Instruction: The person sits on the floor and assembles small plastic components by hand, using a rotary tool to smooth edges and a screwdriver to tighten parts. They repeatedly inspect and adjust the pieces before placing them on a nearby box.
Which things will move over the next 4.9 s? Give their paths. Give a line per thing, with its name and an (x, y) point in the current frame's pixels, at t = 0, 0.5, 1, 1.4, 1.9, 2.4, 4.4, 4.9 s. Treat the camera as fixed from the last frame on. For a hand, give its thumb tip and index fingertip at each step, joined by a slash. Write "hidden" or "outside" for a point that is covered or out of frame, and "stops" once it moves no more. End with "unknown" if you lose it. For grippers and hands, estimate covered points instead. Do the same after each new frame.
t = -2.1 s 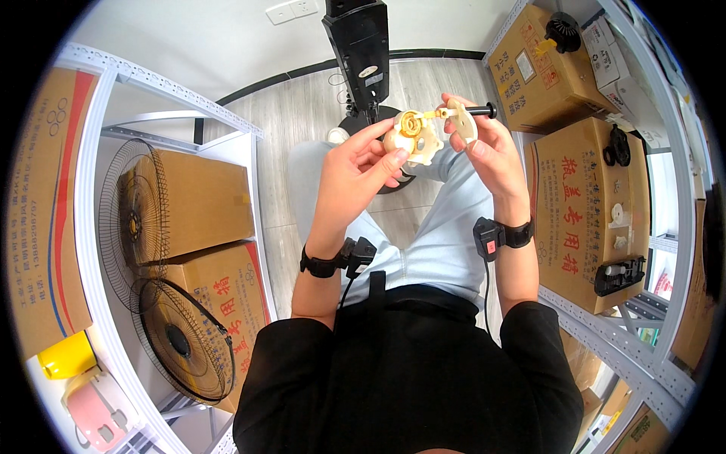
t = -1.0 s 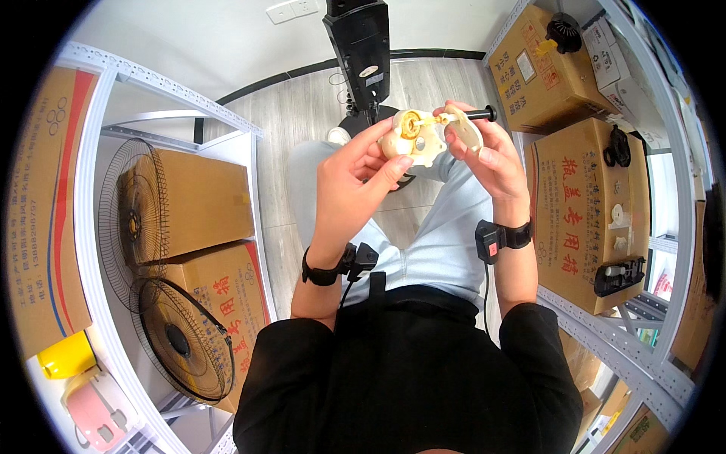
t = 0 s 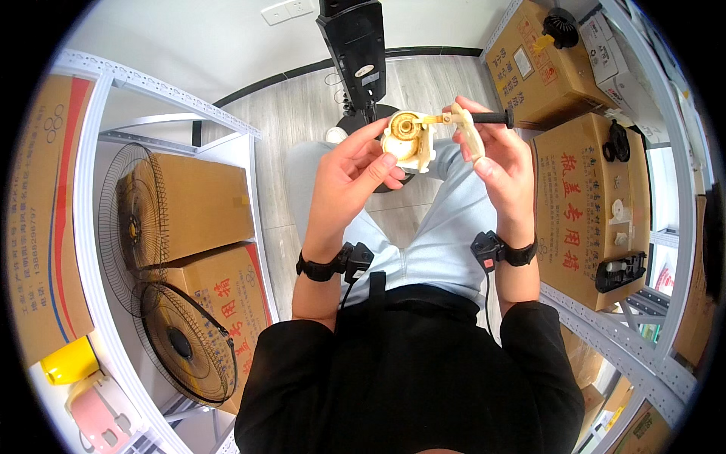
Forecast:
cream gearbox cover with black knob: (470, 128) (475, 129) (475, 134) (471, 139) (448, 147) (432, 141) (448, 133) (453, 133)
left hand: (390, 155)/(388, 121) (394, 161)/(389, 121) (396, 165)/(391, 122) (397, 166)/(390, 123) (397, 163)/(386, 121) (414, 165)/(393, 122) (420, 167)/(407, 129) (428, 166)/(419, 130)
right hand: (471, 159)/(459, 112) (497, 155)/(453, 102) (500, 159)/(449, 105) (482, 174)/(457, 112) (443, 186)/(449, 121) (430, 177)/(435, 118) (459, 163)/(434, 112) (471, 158)/(432, 110)

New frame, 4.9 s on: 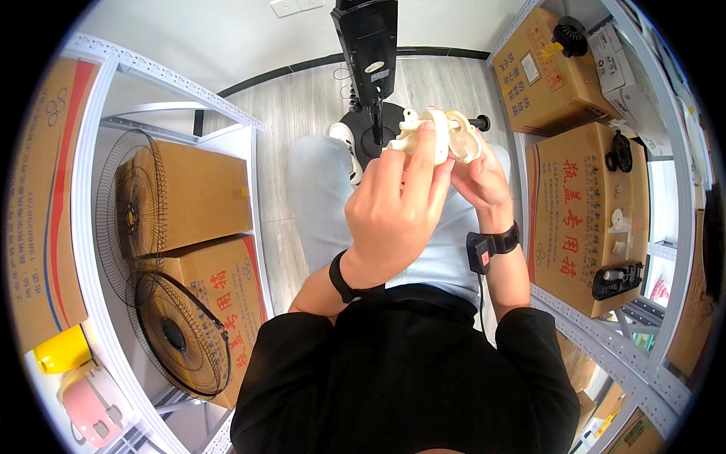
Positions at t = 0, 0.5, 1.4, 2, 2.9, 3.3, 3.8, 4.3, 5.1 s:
cream plastic gearbox housing: (420, 134) (419, 130) (417, 128) (422, 132) (416, 136) (411, 131) (408, 129) (396, 118) (397, 104)
cream gearbox cover with black knob: (462, 134) (458, 130) (443, 126) (443, 126) (425, 138) (423, 137) (417, 134) (412, 119) (416, 107)
left hand: (437, 166)/(431, 129) (438, 161)/(430, 123) (425, 155)/(414, 113) (429, 156)/(418, 116) (414, 143)/(403, 120) (414, 141)/(400, 119) (407, 139)/(394, 117) (401, 133)/(384, 113) (401, 121)/(394, 99)
right hand: (479, 160)/(442, 110) (479, 151)/(440, 120) (437, 162)/(446, 112) (430, 160)/(444, 113) (415, 163)/(425, 121) (412, 162)/(422, 119) (406, 163)/(419, 116) (431, 158)/(442, 130) (436, 146)/(447, 130)

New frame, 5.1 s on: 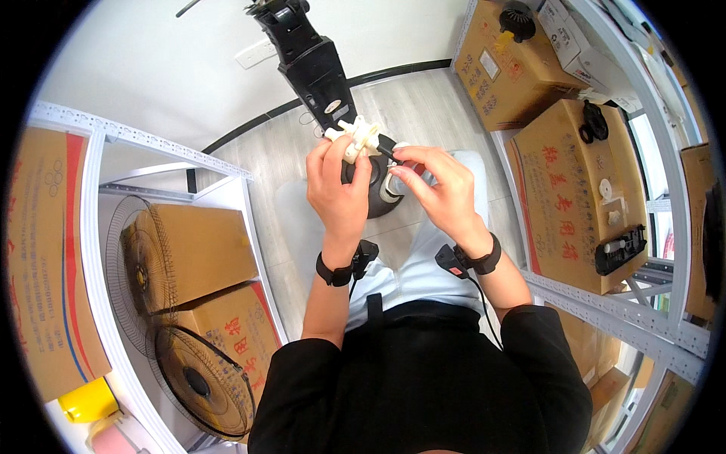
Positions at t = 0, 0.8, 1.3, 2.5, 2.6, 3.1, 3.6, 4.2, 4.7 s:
cream plastic gearbox housing: (353, 140) (419, 140) (471, 139) (466, 131) (453, 124) (338, 106) (273, 98) (264, 93) (169, 131)
cream gearbox cover with black knob: (370, 138) (431, 147) (478, 143) (476, 129) (462, 121) (344, 102) (270, 96) (260, 94) (165, 131)
gray-handled screwdriver: (617, 245) (617, 245) (617, 245) (623, 244) (623, 230) (488, 167) (441, 143) (441, 140) (373, 137)
left hand: (362, 154)/(349, 137) (421, 151)/(415, 117) (468, 142)/(474, 120) (484, 144)/(475, 114) (471, 136)/(459, 106) (342, 110)/(331, 89) (261, 102)/(257, 84) (253, 101)/(243, 81) (157, 144)/(152, 119)
right hand: (396, 171)/(401, 153) (444, 141)/(440, 127) (503, 143)/(503, 128) (631, 245)/(623, 239) (628, 233)/(622, 222) (506, 203)/(509, 169) (466, 190)/(474, 155) (463, 192)/(478, 153) (422, 180)/(426, 141)

